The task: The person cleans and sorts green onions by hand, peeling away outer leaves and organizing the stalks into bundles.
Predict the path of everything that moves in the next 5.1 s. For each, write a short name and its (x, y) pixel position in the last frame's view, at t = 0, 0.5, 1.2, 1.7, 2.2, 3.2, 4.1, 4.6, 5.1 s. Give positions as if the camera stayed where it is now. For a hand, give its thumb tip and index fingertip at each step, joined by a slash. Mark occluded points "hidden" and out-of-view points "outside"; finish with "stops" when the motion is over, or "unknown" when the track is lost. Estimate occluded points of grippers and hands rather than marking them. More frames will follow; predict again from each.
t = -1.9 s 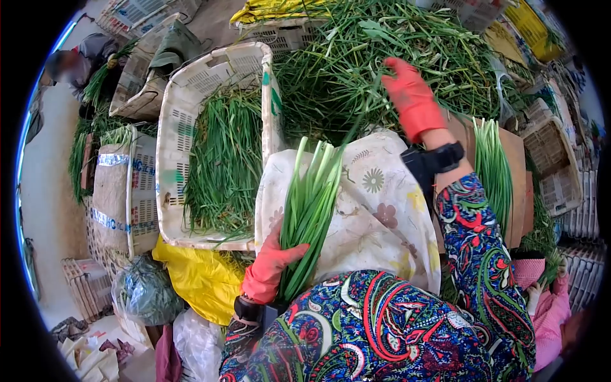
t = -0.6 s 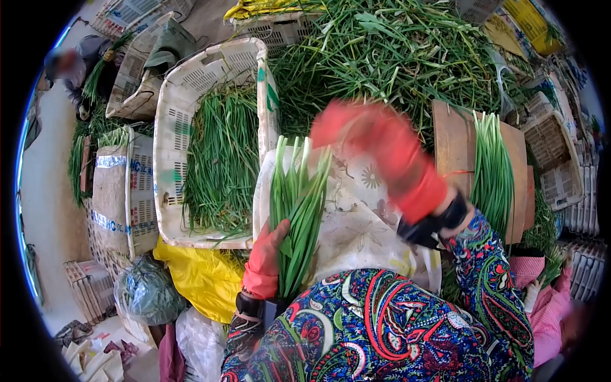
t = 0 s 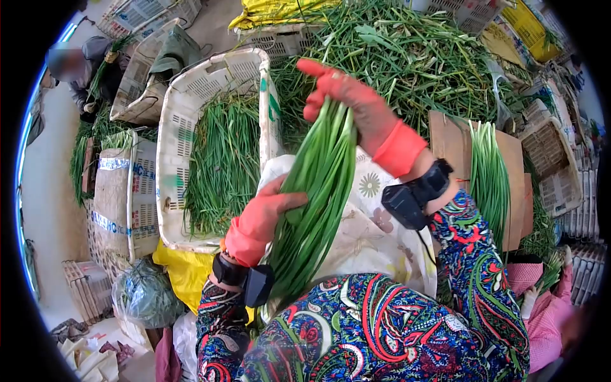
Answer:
bunch of peeled green onions: (317, 186) (418, 61) (344, 138) (292, 136) (287, 154) (267, 161) (262, 168) (256, 169) (192, 154)
left hand: (304, 198)/(311, 177) (386, 86)/(401, 21) (320, 166)/(353, 175) (296, 195)/(310, 184) (278, 218)/(298, 219) (264, 219)/(272, 230) (275, 219)/(277, 218) (270, 227)/(272, 226) (214, 222)/(219, 218)
right hand: (334, 80)/(310, 70) outside (304, 239)/(291, 219) (301, 240)/(283, 239) (310, 137)/(316, 115) (351, 46)/(349, 38) (325, 143)/(325, 158) (316, 145)/(318, 127) (371, 126)/(373, 105)

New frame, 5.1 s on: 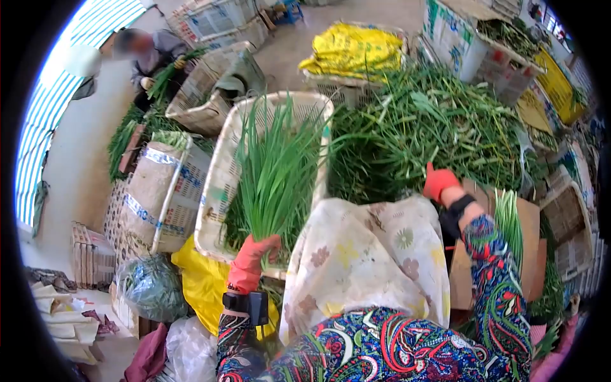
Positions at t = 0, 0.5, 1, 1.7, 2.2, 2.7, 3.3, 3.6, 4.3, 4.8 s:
bunch of peeled green onions: (269, 177) (351, 196) (336, 214) (447, 234) (479, 253) (490, 260) (505, 255) (499, 254) (498, 243) hidden
left hand: (275, 238)/(278, 236) (270, 220)/(279, 203) (250, 191)/(260, 162) (420, 207)/(417, 215) (379, 123)/(384, 127) (465, 235)/(462, 231) (441, 201)/(453, 172) (487, 249)/(491, 234) (462, 229)/(467, 221) (318, 179)/(320, 170)
right hand: (415, 186)/(418, 168) (289, 243)/(254, 198) (370, 255)/(353, 248) (454, 268)/(423, 277) (480, 287)/(456, 294) (486, 290)/(466, 296) (497, 261)/(500, 269) (482, 252)/(496, 250) (480, 257)/(500, 238) (399, 219)/(400, 197)

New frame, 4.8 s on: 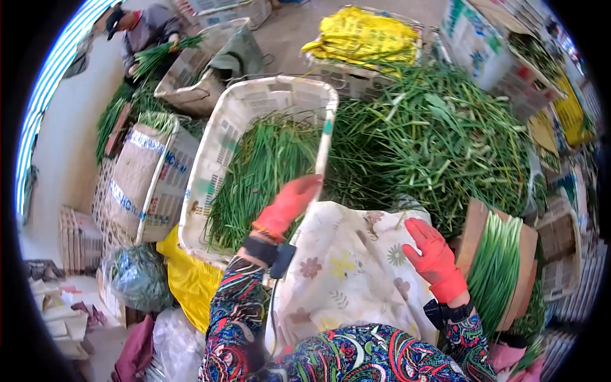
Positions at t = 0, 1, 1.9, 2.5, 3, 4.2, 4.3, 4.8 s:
thick bunch of untrimmed green onions: hidden (269, 157) (281, 175) (236, 189) (270, 141) (323, 273) (328, 269) (318, 262)
left hand: (317, 190)/(320, 179) (265, 155)/(246, 141) (277, 188)/(258, 169) (230, 180)/(235, 172) (264, 196)/(248, 154) (298, 279)/(322, 285) (299, 273)/(325, 282) (295, 253)/(314, 256)
right hand: (406, 249)/(409, 223) (299, 155)/(294, 149) (290, 121)/(273, 128) (235, 171)/(232, 144) (235, 152)/(245, 116) (440, 208)/(422, 190) (432, 203)/(414, 186) (476, 158)/(438, 147)

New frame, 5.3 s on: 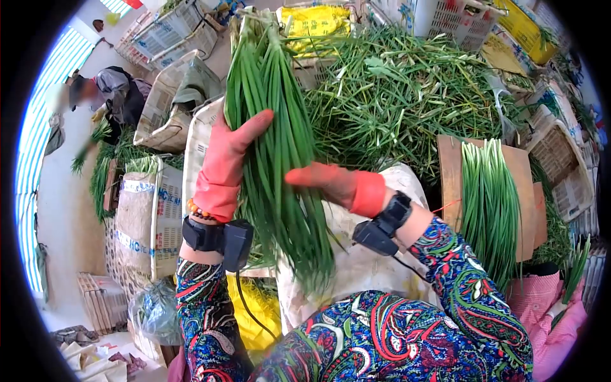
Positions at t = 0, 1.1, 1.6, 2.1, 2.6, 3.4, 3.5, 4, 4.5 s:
thick bunch of untrimmed green onions: (275, 148) (286, 198) (291, 215) (298, 208) (289, 212) (298, 210) (302, 207) (310, 209) (315, 208)
left hand: (267, 117)/(261, 94) (280, 272)/(280, 269) (275, 285)/(277, 284) (278, 279)/(277, 280) (279, 276)/(277, 282) (280, 276)/(278, 279) (281, 275)/(280, 278) (279, 274)/(278, 272) (276, 276)/(276, 271)
right hand: (290, 173)/(266, 167) (352, 136)/(325, 145) (356, 147)/(329, 152) (372, 99)/(361, 98) (349, 131)/(343, 128) (337, 173)/(339, 167) (339, 170)/(343, 164) (378, 164)/(367, 155) (402, 116)/(391, 108)

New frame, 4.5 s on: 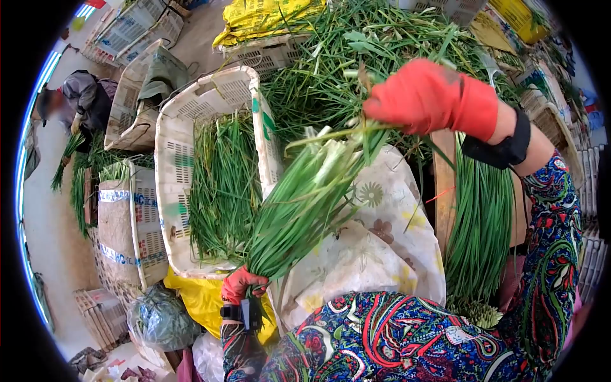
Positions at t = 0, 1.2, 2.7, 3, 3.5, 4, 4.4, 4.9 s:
thick bunch of untrimmed green onions: (298, 205) (292, 213) (283, 211) (280, 213) (283, 212) (285, 211) (286, 211) (281, 219)
left hand: (265, 284)/(264, 277) (274, 286)/(271, 279) (269, 284)/(270, 291) (269, 285)/(271, 292) (268, 287)/(269, 292) (270, 288)/(271, 293) stops
right hand: (399, 105)/(386, 96) (356, 117)/(346, 99) (353, 130)/(342, 124) (304, 179)/(308, 190) (335, 142)/(337, 144) (346, 177)/(349, 197) (385, 130)/(383, 122) (312, 161)/(307, 149)

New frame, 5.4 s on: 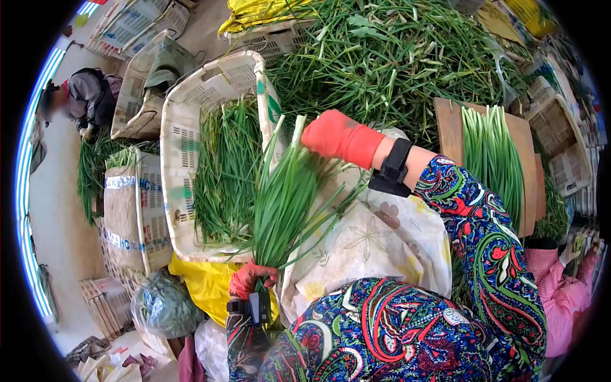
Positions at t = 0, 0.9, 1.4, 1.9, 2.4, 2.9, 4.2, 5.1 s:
thick bunch of untrimmed green onions: (284, 199) (310, 195) (329, 207) (325, 232) (318, 247) (319, 253) (317, 226) (319, 234)
left hand: (274, 272)/(271, 276) (285, 271)/(272, 242) (266, 203)/(279, 173) (294, 245)/(314, 232) (300, 251)/(315, 237) (309, 265)/(313, 247) (314, 273)/(301, 227) (303, 250)/(302, 228)
right hand: (314, 141)/(316, 137) (346, 129)/(324, 125) (365, 114)/(321, 124) (383, 146)/(363, 94) (338, 254)/(316, 248) (330, 252)/(318, 241) (331, 125)/(325, 92) (323, 181)/(319, 156)

